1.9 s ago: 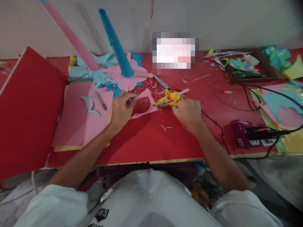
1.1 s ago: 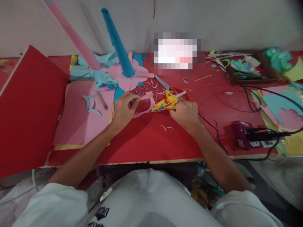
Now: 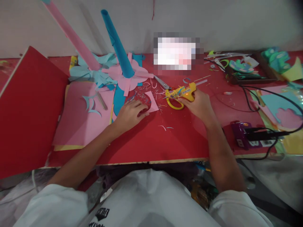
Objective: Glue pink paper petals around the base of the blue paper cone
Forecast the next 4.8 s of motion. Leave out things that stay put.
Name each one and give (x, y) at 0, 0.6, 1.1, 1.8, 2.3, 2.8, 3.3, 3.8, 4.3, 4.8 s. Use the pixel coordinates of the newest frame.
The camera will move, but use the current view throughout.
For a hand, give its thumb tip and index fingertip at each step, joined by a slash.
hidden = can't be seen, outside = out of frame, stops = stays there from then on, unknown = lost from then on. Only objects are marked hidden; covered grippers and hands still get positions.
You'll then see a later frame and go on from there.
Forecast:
scalloped pink paper cutout: (153, 106) (151, 109) (151, 108) (152, 108) (153, 106) (154, 107) (154, 105) (161, 108) (161, 110) (164, 116)
left hand: (147, 113)/(147, 110) (149, 91)/(146, 91) (148, 90)/(148, 91) (153, 100)/(152, 100) (154, 104)/(148, 103) (149, 114)/(147, 112) (149, 109)/(148, 112) (155, 111)/(151, 115) (157, 113)/(154, 117) (157, 117)/(157, 119)
right hand: (177, 98)/(185, 96) (180, 96)/(185, 98) (179, 96)/(184, 98) (179, 96)/(184, 98) (179, 96)/(184, 97) (188, 89)/(188, 98) (168, 103)/(169, 116) (160, 109)/(165, 113) (160, 109)/(164, 113) (169, 104)/(169, 106)

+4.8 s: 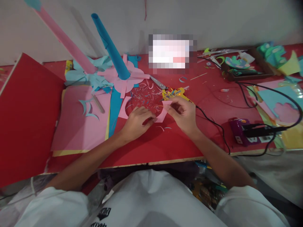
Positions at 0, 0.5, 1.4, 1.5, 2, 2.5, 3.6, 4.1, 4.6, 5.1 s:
yellow hot glue gun: (176, 93) (176, 93) (176, 93) (176, 93) (176, 93) (175, 94) (167, 96) (168, 97) (175, 94) (159, 106)
scalloped pink paper cutout: (160, 117) (161, 116) (167, 102) (170, 101) (155, 108) (155, 109) (151, 109) (149, 109) (149, 107) (141, 112)
left hand: (154, 118)/(154, 120) (154, 117)/(153, 120) (148, 112)/(150, 117) (149, 113)/(150, 117) (137, 111)/(139, 109) (139, 114)/(139, 113) (137, 114)/(139, 113) (136, 116)/(133, 115) (133, 112)/(132, 114) (133, 110)/(134, 114)
right hand: (164, 105)/(165, 106) (178, 97)/(178, 102) (170, 100)/(171, 105) (172, 99)/(173, 101) (169, 90)/(170, 92) (178, 100)/(183, 97) (169, 103)/(174, 96) (170, 103)/(176, 95) (173, 100)/(183, 90) (165, 109)/(167, 101)

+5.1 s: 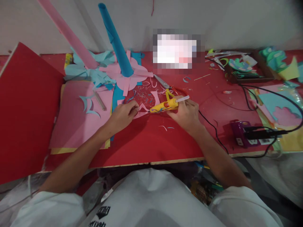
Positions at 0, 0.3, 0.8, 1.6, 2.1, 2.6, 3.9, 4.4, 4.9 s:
yellow hot glue gun: (166, 105) (164, 106) (164, 106) (167, 105) (166, 105) (161, 107) (165, 102) (182, 87) (194, 82)
left hand: (137, 108)/(137, 112) (137, 109)/(137, 113) (138, 109)/(137, 112) (137, 109)/(136, 112) (138, 111)/(137, 113) (141, 111)/(138, 112) (134, 115)/(136, 111) (140, 103)/(141, 101) (155, 91)/(155, 90)
right hand: (168, 108)/(171, 100) (168, 109)/(169, 103) (169, 108)/(169, 102) (172, 107)/(173, 100) (171, 108)/(171, 101) (164, 110)/(165, 103) (161, 107)/(168, 97) (174, 99)/(178, 92) (181, 96)/(188, 91)

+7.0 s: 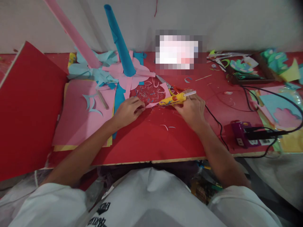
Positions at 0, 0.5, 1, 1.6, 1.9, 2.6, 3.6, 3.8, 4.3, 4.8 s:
yellow hot glue gun: (174, 99) (168, 101) (166, 102) (165, 102) (165, 102) (155, 105) (160, 103) (162, 102) (165, 100) (177, 94)
scalloped pink paper cutout: (151, 105) (150, 105) (148, 105) (146, 106) (143, 107) (136, 109) (139, 108) (140, 108) (142, 107) (146, 106)
left hand: (142, 108)/(144, 109) (143, 107)/(144, 108) (142, 106)/(144, 105) (134, 109)/(141, 102) (136, 106)/(139, 105) (138, 109)/(139, 105) (137, 110)/(137, 104) (137, 110)/(137, 104) (137, 109)/(137, 105) (133, 106)/(136, 105)
right hand: (174, 103)/(177, 95) (171, 104)/(171, 98) (169, 105)/(168, 98) (169, 105)/(168, 98) (168, 105)/(167, 98) (161, 107)/(158, 102) (167, 105)/(163, 99) (168, 104)/(164, 98) (172, 103)/(168, 97) (173, 99)/(177, 94)

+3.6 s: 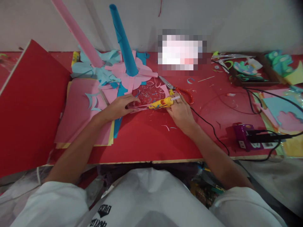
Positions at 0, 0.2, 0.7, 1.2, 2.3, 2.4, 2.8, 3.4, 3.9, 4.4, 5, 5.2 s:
yellow hot glue gun: (162, 103) (164, 102) (167, 101) (179, 94) (196, 93) (196, 93) (199, 95) stops
scalloped pink paper cutout: (141, 108) (142, 108) (144, 107) (148, 106) (151, 106) (151, 106) (150, 106) (150, 106) (148, 106) (144, 107) (142, 110) (142, 108)
left hand: (139, 109)/(139, 104) (139, 109)/(139, 104) (138, 109)/(139, 104) (135, 105)/(138, 105) (140, 109)/(137, 107) (139, 108)/(137, 107) (139, 107)/(136, 106) (134, 101)/(133, 101) (131, 100)/(127, 96) (133, 95)/(134, 94) (136, 101)/(137, 97) (136, 98)/(134, 94)
right hand: (169, 105)/(165, 99) (170, 105)/(166, 99) (174, 103)/(170, 98) (175, 99)/(179, 94) (194, 90)/(194, 90) (184, 95)/(181, 95) (165, 112)/(160, 105) (175, 100)/(175, 104) (164, 96)/(157, 98) (155, 102)/(151, 100) (151, 106)/(149, 106) (152, 105)/(153, 107)

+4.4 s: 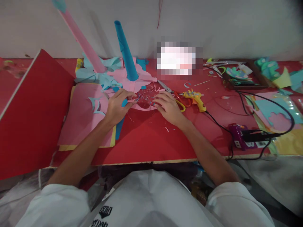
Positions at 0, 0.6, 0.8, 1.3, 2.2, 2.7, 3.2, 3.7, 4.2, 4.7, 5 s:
scalloped pink paper cutout: (145, 109) (142, 112) (143, 110) (142, 104) (143, 102) (142, 98) (141, 105) (139, 104) stops
left hand: (134, 99)/(135, 97) (138, 104)/(138, 100) (137, 101)/(135, 97) (139, 104)/(134, 86) (132, 97)/(126, 81) (129, 94)/(120, 77) (131, 98)/(125, 84) (136, 101)/(130, 83) (134, 99)/(127, 81) (135, 101)/(129, 84) (135, 100)/(129, 83)
right hand: (155, 105)/(151, 103) (152, 108)/(150, 108) (152, 107)/(153, 109) (154, 105)/(156, 107) (161, 108)/(160, 105) (160, 105)/(160, 108) (159, 107)/(159, 109) (147, 108)/(146, 104) (147, 108)/(150, 109) (149, 106)/(148, 99) (151, 104)/(153, 103)

